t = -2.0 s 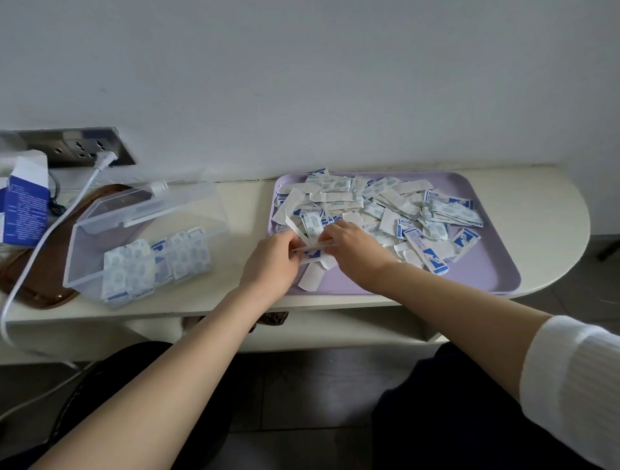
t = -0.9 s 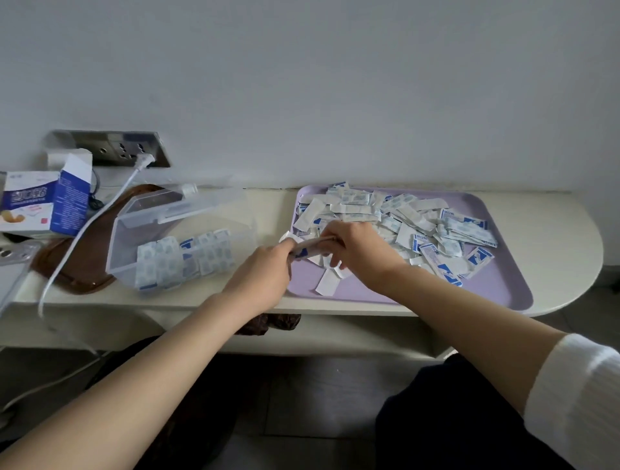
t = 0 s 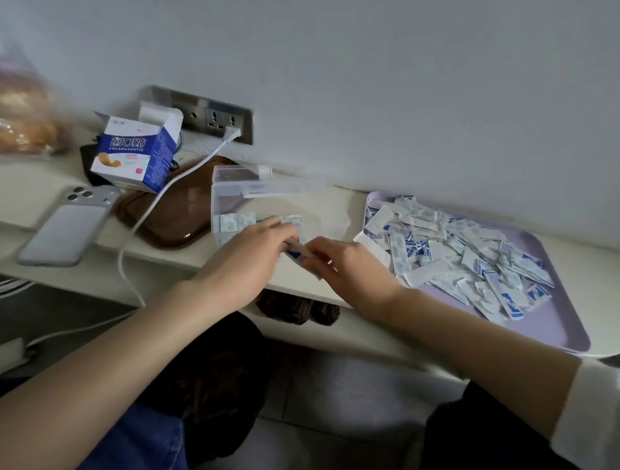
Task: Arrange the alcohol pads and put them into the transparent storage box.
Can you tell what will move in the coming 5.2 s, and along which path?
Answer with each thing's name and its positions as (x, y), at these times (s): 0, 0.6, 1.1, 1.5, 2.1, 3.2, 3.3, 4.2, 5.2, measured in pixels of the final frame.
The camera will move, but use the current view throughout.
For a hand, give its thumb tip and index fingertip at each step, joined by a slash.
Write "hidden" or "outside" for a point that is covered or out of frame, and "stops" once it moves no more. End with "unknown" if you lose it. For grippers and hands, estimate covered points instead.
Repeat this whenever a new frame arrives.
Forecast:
small stack of blue-and-white pads: (299, 255) (277, 197) (272, 221) (266, 225) (265, 231) (269, 235) stops
small stack of pale patterned pads: hidden hidden hidden hidden hidden hidden hidden (452, 255) (415, 265)
left hand: (280, 241)/(295, 248) (241, 205)/(236, 189) (240, 225)/(239, 226) (240, 224)/(235, 224) (239, 223)/(239, 223) (319, 281)/(331, 272) (343, 288)/(352, 280) (404, 276)/(404, 257) (406, 261)/(409, 246)
right hand: (300, 255)/(303, 257) (288, 197)/(305, 211) (271, 225)/(288, 220) (264, 229)/(276, 224) (261, 217)/(273, 224) (416, 271)/(427, 238) (421, 284)/(439, 240) (447, 255)/(445, 250) (413, 272)/(411, 252)

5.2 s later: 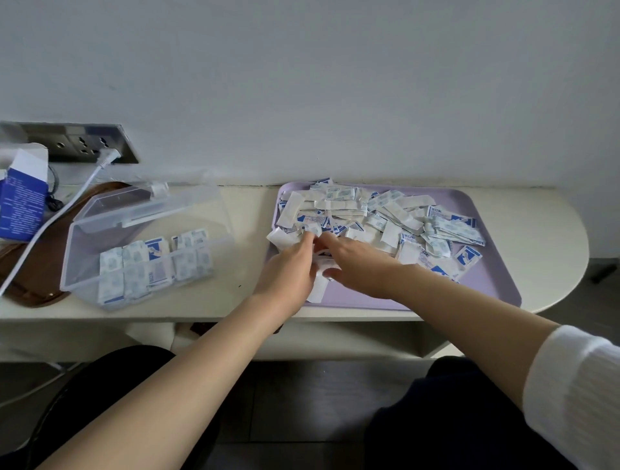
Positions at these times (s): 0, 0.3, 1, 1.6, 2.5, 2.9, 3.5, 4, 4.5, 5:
small stack of pale patterned pads: (324, 258) (330, 261) (316, 258) (313, 259) (307, 258) (276, 257) (171, 272) (122, 226) (94, 260) (103, 262)
left hand: (312, 256)/(313, 238) (311, 257)/(312, 260) (285, 267)/(293, 255) (286, 267)/(294, 252) (286, 254)/(285, 258) (256, 244)/(261, 255) (147, 242)/(164, 243) (74, 258)/(70, 231) (66, 268)/(66, 237) (66, 267)/(63, 235)
right hand: (323, 266)/(319, 244) (344, 264)/(341, 237) (340, 260)/(325, 234) (333, 250)/(321, 249) (319, 261)/(331, 270) (299, 265)/(304, 276) (190, 267)/(193, 272) (150, 227)/(152, 242) (113, 267)/(125, 262) (125, 257)/(128, 261)

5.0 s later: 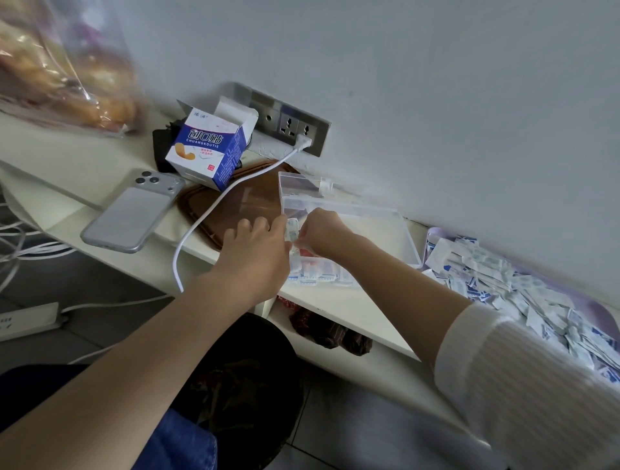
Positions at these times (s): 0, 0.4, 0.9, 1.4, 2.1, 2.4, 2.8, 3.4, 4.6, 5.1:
small stack of white wrapped pads: hidden hidden hidden hidden hidden hidden hidden hidden (553, 332) (506, 302)
left hand: (285, 237)/(284, 206) (286, 234)/(284, 207) (285, 234)/(282, 205) (285, 234)/(283, 203) (286, 236)/(284, 205) (290, 236)/(292, 209) (405, 307)/(421, 300) (459, 326)/(456, 307) (510, 342)/(508, 327) (513, 294)/(501, 303)
right hand: (300, 239)/(306, 246) (333, 215)/(333, 225) (348, 247)/(350, 249) (367, 241)/(364, 250) (360, 244)/(364, 253) (395, 223)/(386, 226) (489, 282)/(481, 269) (497, 340)/(513, 302) (579, 346)/(571, 350) (522, 326)/(506, 313)

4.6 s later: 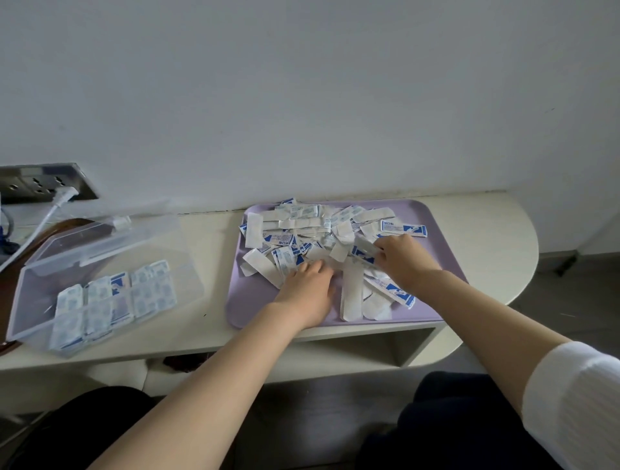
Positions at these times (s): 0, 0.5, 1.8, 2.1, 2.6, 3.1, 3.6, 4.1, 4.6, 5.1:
small stack of white wrapped pads: (366, 251) (307, 249) (273, 287) (278, 292) (273, 293) (241, 293) (195, 322) (140, 346) (112, 292) (144, 236)
left hand: (331, 281)/(334, 267) (307, 240)/(309, 251) (254, 298)/(261, 284) (257, 305)/(262, 286) (256, 303)/(255, 293) (230, 296)/(238, 310) (181, 313)/(195, 323) (139, 326)/(145, 339) (95, 284)/(101, 267) (92, 299)/(105, 281)
right hand: (390, 251)/(383, 260) (327, 264)/(312, 259) (302, 298)/(274, 278) (306, 300)/(278, 278) (299, 282)/(273, 282) (269, 282)/(257, 297) (211, 318)/(200, 306) (156, 342)/(141, 352) (135, 296)/(138, 297) (142, 229)/(145, 228)

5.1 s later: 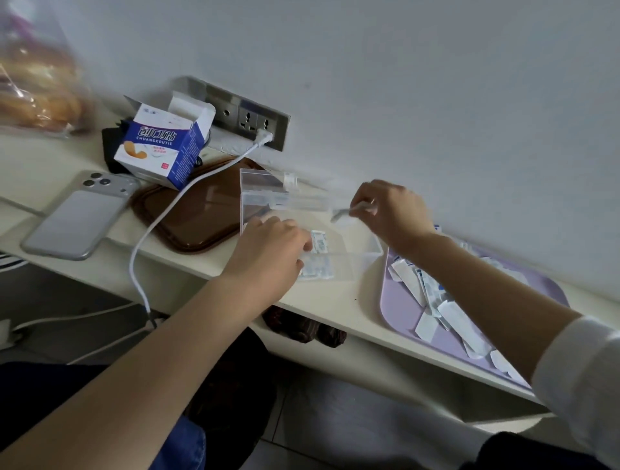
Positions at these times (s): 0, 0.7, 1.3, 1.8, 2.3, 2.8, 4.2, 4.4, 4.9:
small stack of white wrapped pads: (352, 211) (325, 246) (321, 249) (325, 248) (346, 252) stops
small stack of blue-and-white pads: hidden hidden hidden hidden hidden hidden (444, 286) (448, 300) (453, 294)
left hand: (308, 249)/(315, 236) (297, 239)/(306, 239) (297, 241)/(306, 239) (298, 242)/(308, 241) (304, 241)/(314, 239) (381, 291)/(389, 290) (429, 299)/(422, 273) (418, 282)/(434, 282) (443, 281)/(435, 273)
right hand: (353, 205)/(354, 204) (344, 257)/(337, 249) (344, 242)/(327, 251) (347, 237)/(330, 251) (369, 234)/(361, 222) (449, 321)/(468, 276) (485, 274)/(489, 286) (458, 296)/(453, 298) (453, 284)/(452, 267)

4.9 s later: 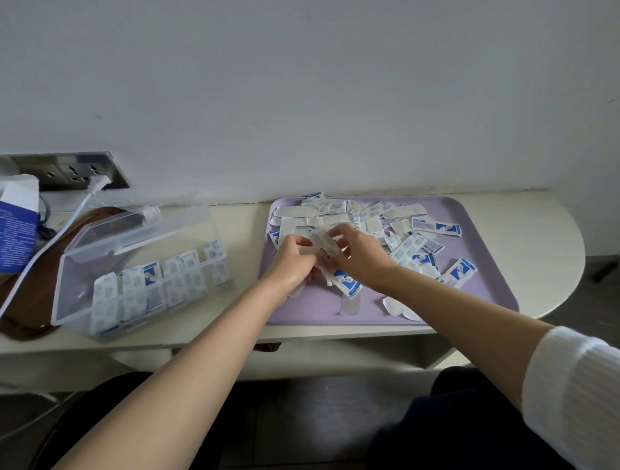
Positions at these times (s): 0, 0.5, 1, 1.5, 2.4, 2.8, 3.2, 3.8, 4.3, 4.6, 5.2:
small stack of blue-and-white pads: (333, 260) (302, 257) (312, 276) (307, 275) (313, 281) (317, 282) (317, 273) (303, 276) (304, 283) (302, 270) (259, 295)
left hand: (318, 250)/(312, 245) (301, 258)/(294, 245) (290, 275)/(294, 266) (296, 289)/(296, 266) (308, 288)/(303, 281) (293, 285)/(303, 277) (299, 275)/(299, 271) (278, 287)/(288, 264) (284, 292)/(289, 285) (286, 270)/(286, 273) (233, 300)/(233, 315)
right hand: (324, 251)/(325, 233) (311, 259)/(309, 241) (317, 273)/(312, 263) (314, 267)/(320, 261) (332, 281)/(317, 264) (327, 278)/(317, 269) (330, 276)/(322, 248) (320, 270)/(301, 266) (319, 272)/(302, 273) (319, 257)/(313, 265) (287, 284)/(268, 279)

